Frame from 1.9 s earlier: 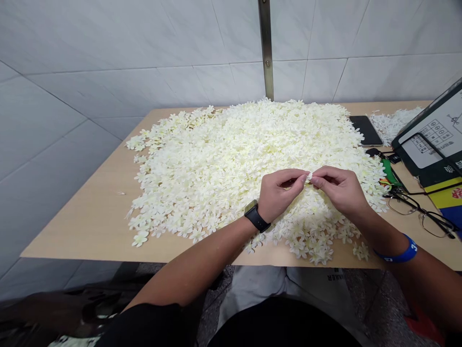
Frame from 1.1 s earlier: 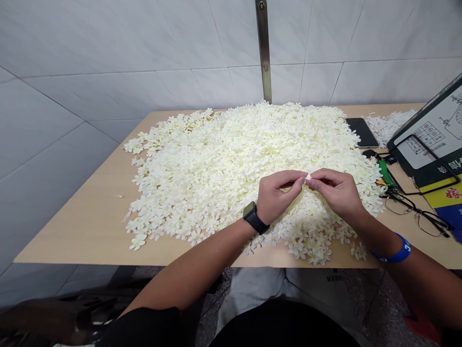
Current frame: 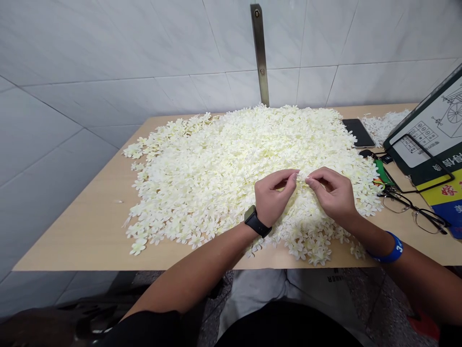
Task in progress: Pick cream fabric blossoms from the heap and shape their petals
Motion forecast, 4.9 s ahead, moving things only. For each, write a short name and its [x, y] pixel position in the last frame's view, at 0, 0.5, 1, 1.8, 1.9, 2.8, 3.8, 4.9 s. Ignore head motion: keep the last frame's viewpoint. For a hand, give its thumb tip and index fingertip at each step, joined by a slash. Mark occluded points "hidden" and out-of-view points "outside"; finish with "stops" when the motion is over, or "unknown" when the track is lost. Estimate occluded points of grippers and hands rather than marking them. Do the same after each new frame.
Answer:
left hand: [296, 174]/[300, 173] [294, 172]/[298, 170] [303, 179]/[308, 175] [301, 181]/[307, 179] [301, 181]/[308, 178] [301, 180]/[307, 178] [299, 176]/[303, 176] [302, 179]/[307, 177]
right hand: [307, 178]/[307, 185] [311, 174]/[310, 171] [305, 179]/[304, 184] stops

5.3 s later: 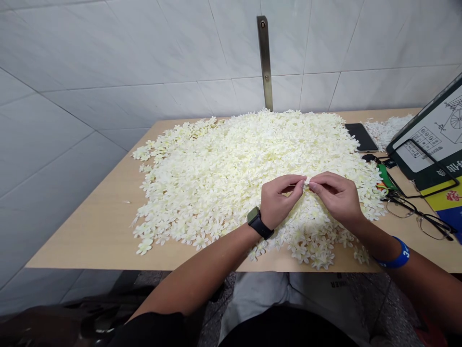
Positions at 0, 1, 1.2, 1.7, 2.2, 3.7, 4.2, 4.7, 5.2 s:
left hand: [305, 182]/[309, 181] [306, 184]/[308, 185] [308, 185]/[310, 185] [304, 180]/[304, 188] [309, 182]/[308, 185] [299, 180]/[300, 184] [302, 182]/[302, 185] [307, 181]/[300, 183] [307, 182]/[306, 180]
right hand: [309, 183]/[308, 188] [311, 181]/[309, 183] [311, 181]/[309, 182] [307, 185]/[306, 186] [312, 181]/[310, 178] [317, 176]/[318, 175] [304, 191]/[307, 186] [318, 176]/[323, 189] [309, 185]/[308, 184]

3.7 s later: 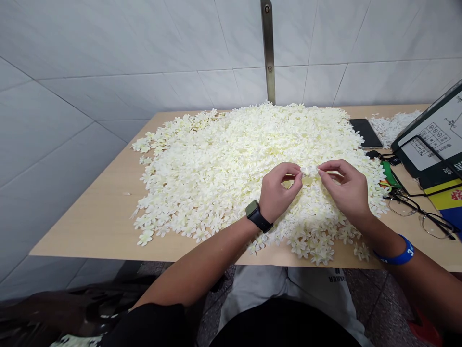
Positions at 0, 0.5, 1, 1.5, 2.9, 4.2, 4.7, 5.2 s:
cream fabric blossom: [310, 171] [309, 180] [314, 177] [309, 175] [311, 177] [312, 181] [310, 183] [308, 179]
left hand: [301, 175]/[302, 179] [304, 177]/[304, 180] [309, 177]/[302, 178] [310, 178]/[308, 175] [310, 179]/[310, 181] [320, 183]/[313, 184] [315, 178]/[308, 187] [308, 174]/[298, 192]
right hand: [319, 171]/[321, 171] [305, 186]/[309, 181] [321, 171]/[325, 185] [311, 180]/[310, 179] [311, 179]/[312, 175] [313, 180]/[312, 182] [310, 180]/[312, 182] [304, 188]/[309, 181]

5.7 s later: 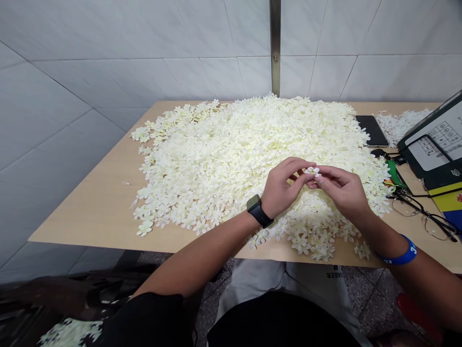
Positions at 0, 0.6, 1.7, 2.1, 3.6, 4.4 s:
left hand: [314, 175]/[318, 166] [311, 171]/[306, 180] [307, 177]/[308, 182] [315, 174]/[313, 177] [311, 170]/[309, 174] [314, 177]/[319, 174]
right hand: [312, 179]/[311, 170] [312, 178]/[310, 184] [312, 182]/[314, 179] [319, 173]/[320, 173] [323, 169]/[325, 169] [316, 179]/[318, 174]

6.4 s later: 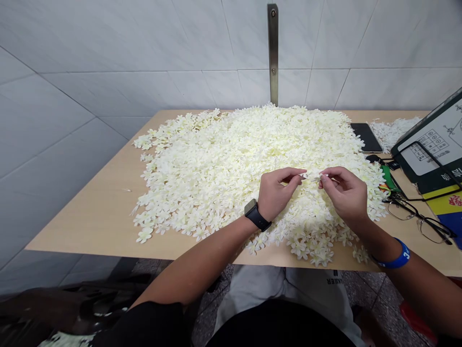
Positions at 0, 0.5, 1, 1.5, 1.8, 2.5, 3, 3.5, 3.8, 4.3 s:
cream fabric blossom: [312, 175] [317, 178] [314, 180] [315, 178] [313, 175] [330, 172] hidden hidden hidden hidden
cream fabric blossom with yellow center: hidden hidden hidden hidden hidden hidden hidden hidden [140, 145] [286, 162]
left hand: [299, 176]/[307, 174] [315, 186]/[320, 174] [311, 180]/[309, 182] [311, 177]/[302, 179] [311, 179]/[309, 177] [302, 170]/[308, 159] unknown
right hand: [321, 176]/[320, 176] [320, 179]/[318, 180] [316, 180]/[316, 181] [318, 177]/[321, 180] [322, 176]/[318, 176] [330, 172]/[334, 170] [333, 171]/[329, 153] [329, 172]/[323, 165] [329, 173]/[322, 169] [325, 182]/[317, 179]

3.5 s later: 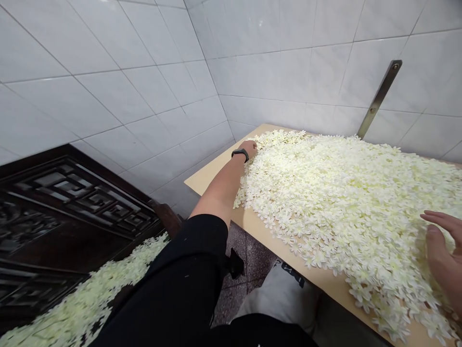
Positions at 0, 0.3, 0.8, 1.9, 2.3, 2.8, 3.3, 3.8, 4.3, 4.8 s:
cream fabric blossom with yellow center: hidden [252, 145] [379, 196] [427, 243] [423, 247] [425, 247] [426, 247] [427, 247] [428, 247] [414, 235]
right hand: [431, 227]/[421, 216] [430, 228]/[419, 220] [425, 234]/[410, 227] [442, 255]/[404, 237] [432, 252]/[400, 246] [433, 248]/[399, 243] [430, 246]/[401, 239] [432, 247]/[403, 244] [441, 256]/[407, 244] [422, 235]/[398, 228]

